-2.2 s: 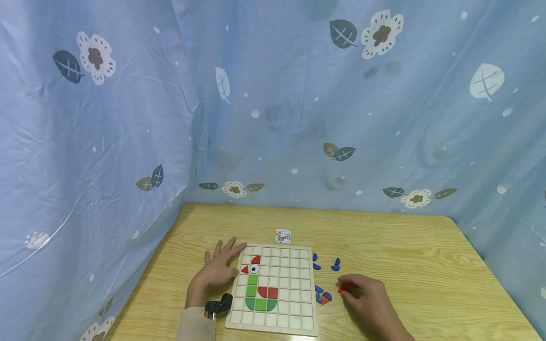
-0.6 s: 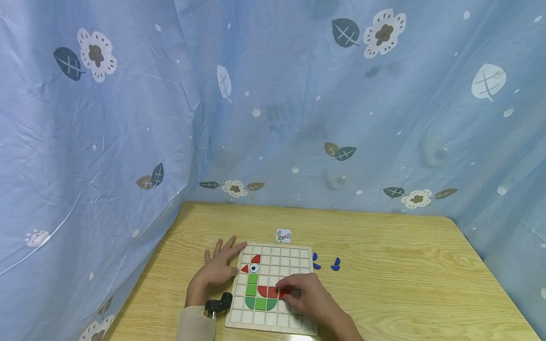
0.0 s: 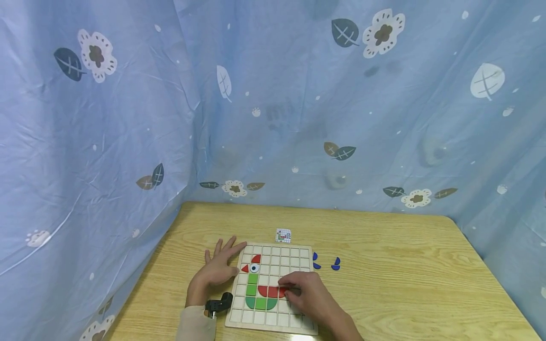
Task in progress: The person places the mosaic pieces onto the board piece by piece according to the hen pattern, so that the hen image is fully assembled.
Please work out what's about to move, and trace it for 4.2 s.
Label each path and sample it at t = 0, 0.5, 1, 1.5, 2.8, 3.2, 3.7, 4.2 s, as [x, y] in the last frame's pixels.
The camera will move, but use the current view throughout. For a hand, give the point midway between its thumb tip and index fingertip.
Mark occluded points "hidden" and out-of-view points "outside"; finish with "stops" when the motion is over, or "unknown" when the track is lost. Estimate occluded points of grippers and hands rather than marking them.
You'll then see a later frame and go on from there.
red triangle mosaic piece: hidden hidden [325, 299] [329, 310] [313, 309] [286, 311] [260, 315] [259, 318]
right hand: [283, 292] [310, 292] [327, 304] [325, 316] [313, 313] [285, 315] [258, 321] [257, 322]

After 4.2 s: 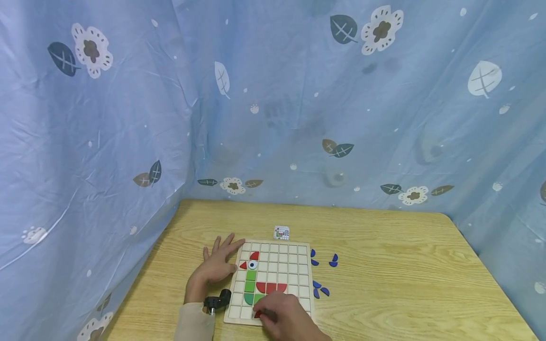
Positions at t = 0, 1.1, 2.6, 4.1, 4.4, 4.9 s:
blue semicircle mosaic piece: [325, 291] [325, 291] [328, 289] [342, 291] [341, 292] [335, 290]
right hand: [255, 319] [252, 321] [329, 292] [338, 294] stops

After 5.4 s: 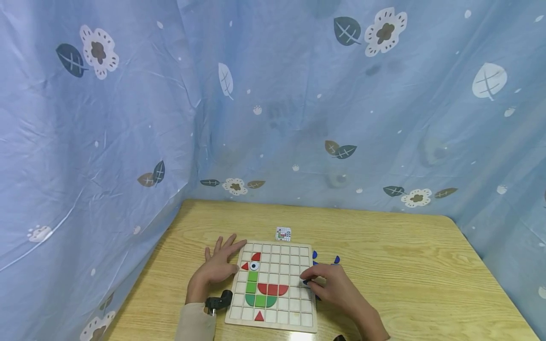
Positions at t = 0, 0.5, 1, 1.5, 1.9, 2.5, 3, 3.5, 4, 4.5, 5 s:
blue semicircle mosaic piece: [305, 281] [288, 278] [283, 280] stops
blue semicircle mosaic piece: hidden hidden hidden hidden hidden [325, 291] [332, 294] [331, 291] [327, 281] [308, 270] [297, 269]
right hand: [306, 284] [287, 280] [281, 283] [285, 280] [312, 282] [326, 296] [333, 297] [331, 295] [325, 285] [309, 273] [296, 271]

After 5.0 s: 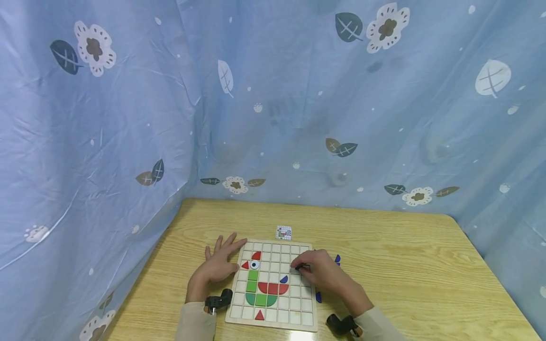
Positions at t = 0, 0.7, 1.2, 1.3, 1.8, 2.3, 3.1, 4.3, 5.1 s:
blue semicircle mosaic piece: [318, 297] [318, 297] [318, 297] [318, 297] [318, 297] [321, 303] [334, 303] [319, 281] [297, 278]
right hand: [296, 270] [292, 272] [293, 273] [294, 273] [311, 288] [322, 309] [331, 308] [317, 285] [296, 282]

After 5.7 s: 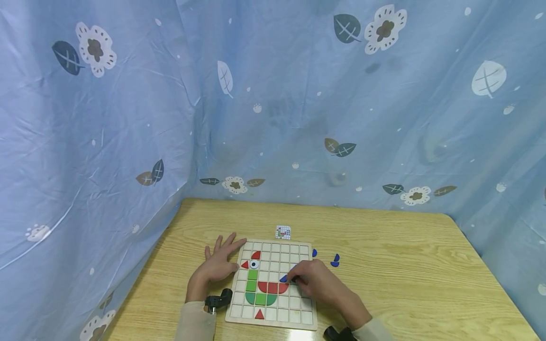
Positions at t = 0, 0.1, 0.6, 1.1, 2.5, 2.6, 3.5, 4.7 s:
blue semicircle mosaic piece: [334, 264] [334, 264] [334, 264] hidden [335, 270] [335, 273] [335, 274] [299, 285]
right hand: [292, 283] [292, 283] [291, 285] [300, 278] [334, 274] [334, 277] [333, 277] [297, 290]

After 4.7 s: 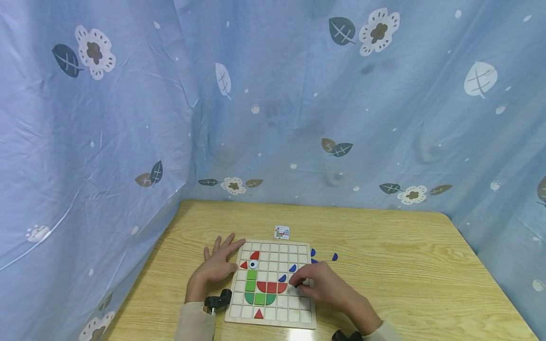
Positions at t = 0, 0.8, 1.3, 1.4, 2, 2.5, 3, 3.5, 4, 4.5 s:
blue semicircle mosaic piece: [335, 257] [335, 257] [335, 257] [335, 257] [335, 257] [335, 257] [336, 257] [336, 263] [332, 265] [311, 265]
right hand: [296, 289] [289, 295] [288, 296] [288, 296] [309, 272] [329, 256] [333, 259] [335, 266] [330, 267] [312, 268]

